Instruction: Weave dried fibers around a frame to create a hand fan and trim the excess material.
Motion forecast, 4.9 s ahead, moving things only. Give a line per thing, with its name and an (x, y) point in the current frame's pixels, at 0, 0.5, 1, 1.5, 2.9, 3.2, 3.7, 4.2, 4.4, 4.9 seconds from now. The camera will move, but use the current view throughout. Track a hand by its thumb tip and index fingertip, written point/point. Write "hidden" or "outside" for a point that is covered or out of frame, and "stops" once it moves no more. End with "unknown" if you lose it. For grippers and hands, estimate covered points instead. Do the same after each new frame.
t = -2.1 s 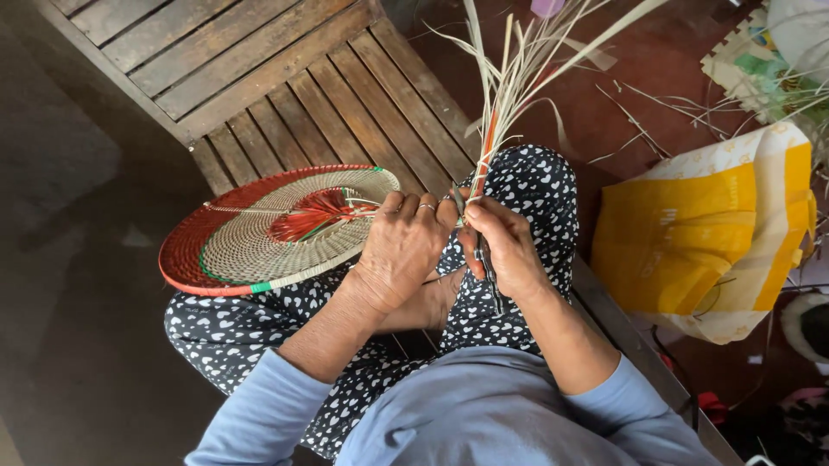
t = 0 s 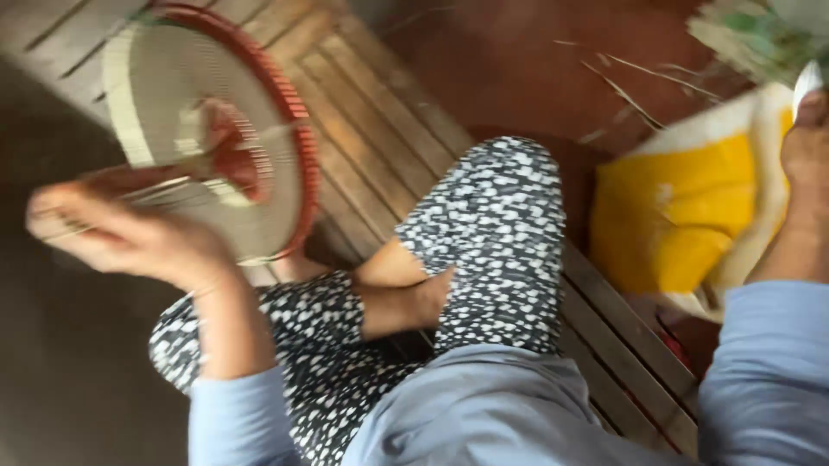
round woven hand fan with red rim: (214, 145) (240, 196) (229, 208) (240, 193) (244, 193) (240, 196) (224, 202) (238, 198) stops
metal cutting tool with dark handle: (808, 91) (364, 229) (372, 231) hidden hidden hidden hidden hidden hidden hidden
left hand: (56, 204)/(98, 200) (183, 208)/(151, 194) (215, 228)/(192, 219) (162, 284)/(258, 214) (277, 253)/(285, 247) (273, 251)/(278, 249) (282, 254)/(278, 245) (275, 250)/(276, 246) (279, 260)/(281, 250) (270, 263)/(268, 264)
right hand: (808, 99)/(787, 101) (366, 231)/(366, 225) (375, 220)/(381, 223) (293, 232)/(278, 210) (279, 265)/(253, 274) (302, 250)/(261, 252) (278, 271)/(258, 276) (305, 270)/(296, 266) (297, 272)/(288, 270) (278, 288)/(259, 294)

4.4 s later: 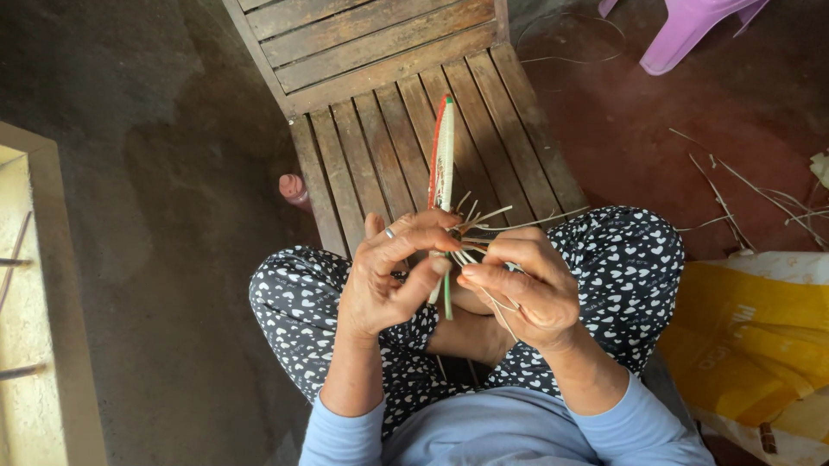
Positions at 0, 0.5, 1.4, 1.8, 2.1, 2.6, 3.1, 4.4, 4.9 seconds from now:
round woven hand fan with red rim: (440, 189) (440, 187) (455, 209) (457, 214) (460, 214) (473, 215) (478, 215) (494, 207) (495, 209)
left hand: (453, 258)/(458, 250) (443, 257)/(437, 258) (413, 273)/(412, 281) (417, 277)/(414, 281) (419, 276)/(419, 279) (428, 278)/(428, 283) (435, 275)/(432, 279) (454, 270)/(454, 271) (456, 271)/(456, 271)
right hand: (466, 275)/(463, 271) (441, 283)/(432, 283) (439, 271)/(429, 262) (441, 269)/(439, 259) (453, 272)/(440, 261) (453, 265)/(448, 242) (469, 260)/(464, 250) (487, 272)/(483, 274) (496, 274)/(485, 273)

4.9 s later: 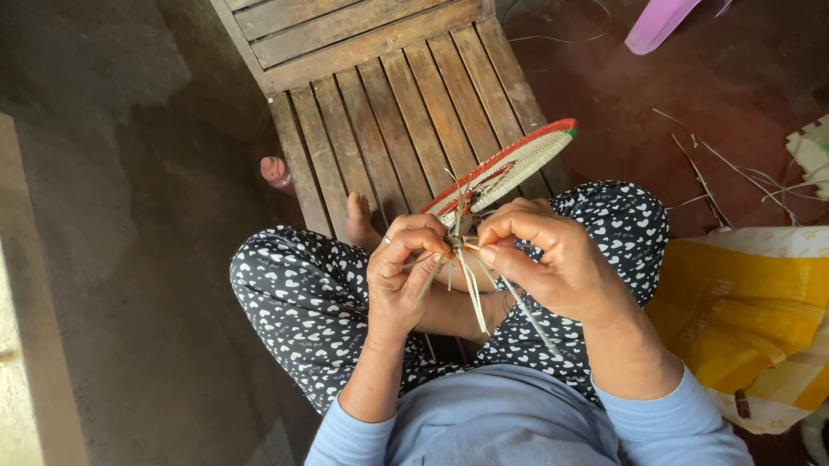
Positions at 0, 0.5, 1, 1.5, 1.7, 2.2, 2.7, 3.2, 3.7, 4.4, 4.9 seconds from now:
round woven hand fan with red rim: (484, 186) (483, 183) (476, 181) (480, 182) (481, 182) (492, 178) (492, 173) (493, 174) (500, 175) (515, 158) (509, 153)
left hand: (445, 249)/(445, 251) (441, 251)/(441, 252) (432, 246)/(432, 249) (439, 246)/(437, 248) (441, 245)/(438, 247) (459, 230)/(454, 231) (455, 224)/(453, 225) (456, 228)/(452, 229) (474, 223)/(470, 217) (489, 190)/(497, 176) (490, 206)/(487, 189)
right hand: (486, 252)/(474, 252) (494, 259)/(476, 259) (487, 255)/(471, 259) (492, 254)/(476, 256) (478, 245)/(470, 240) (471, 242)/(478, 239) (480, 227)/(485, 227) (470, 240)/(489, 228) (487, 222)/(477, 222) (504, 207)/(497, 200) (502, 202)/(497, 191)

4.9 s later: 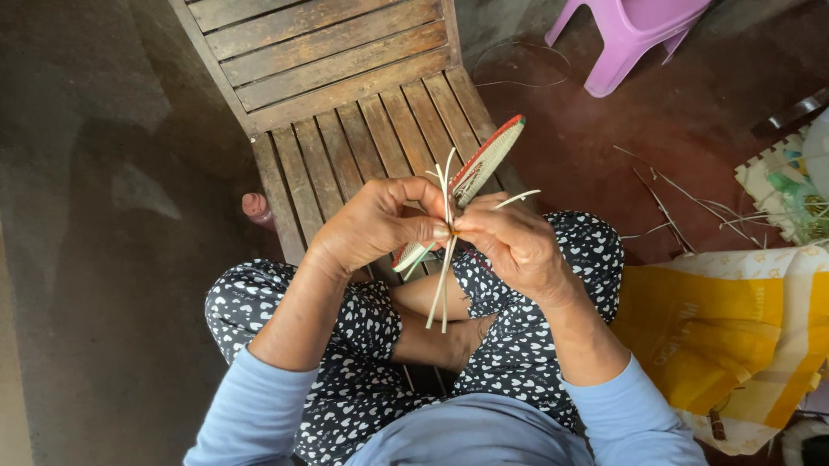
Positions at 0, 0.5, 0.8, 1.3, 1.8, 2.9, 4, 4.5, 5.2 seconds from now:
round woven hand fan with red rim: (466, 186) (465, 181) (470, 180) (466, 176) (463, 171) (470, 180) (395, 203) (413, 204) (412, 210)
left hand: (452, 235)/(450, 219) (442, 215)/(446, 206) (446, 209)/(449, 202) (447, 211)/(450, 201) (454, 208)/(458, 202) (457, 218)/(461, 209) (380, 225)/(386, 226) (394, 246)/(394, 254) (394, 240)/(399, 254)
right hand: (462, 230)/(457, 220) (445, 224)/(453, 219) (446, 226)/(442, 218) (447, 223)/(446, 202) (463, 229)/(451, 224) (461, 208)/(467, 187) (400, 254)/(391, 255) (408, 228)/(403, 230) (403, 263)/(399, 260)

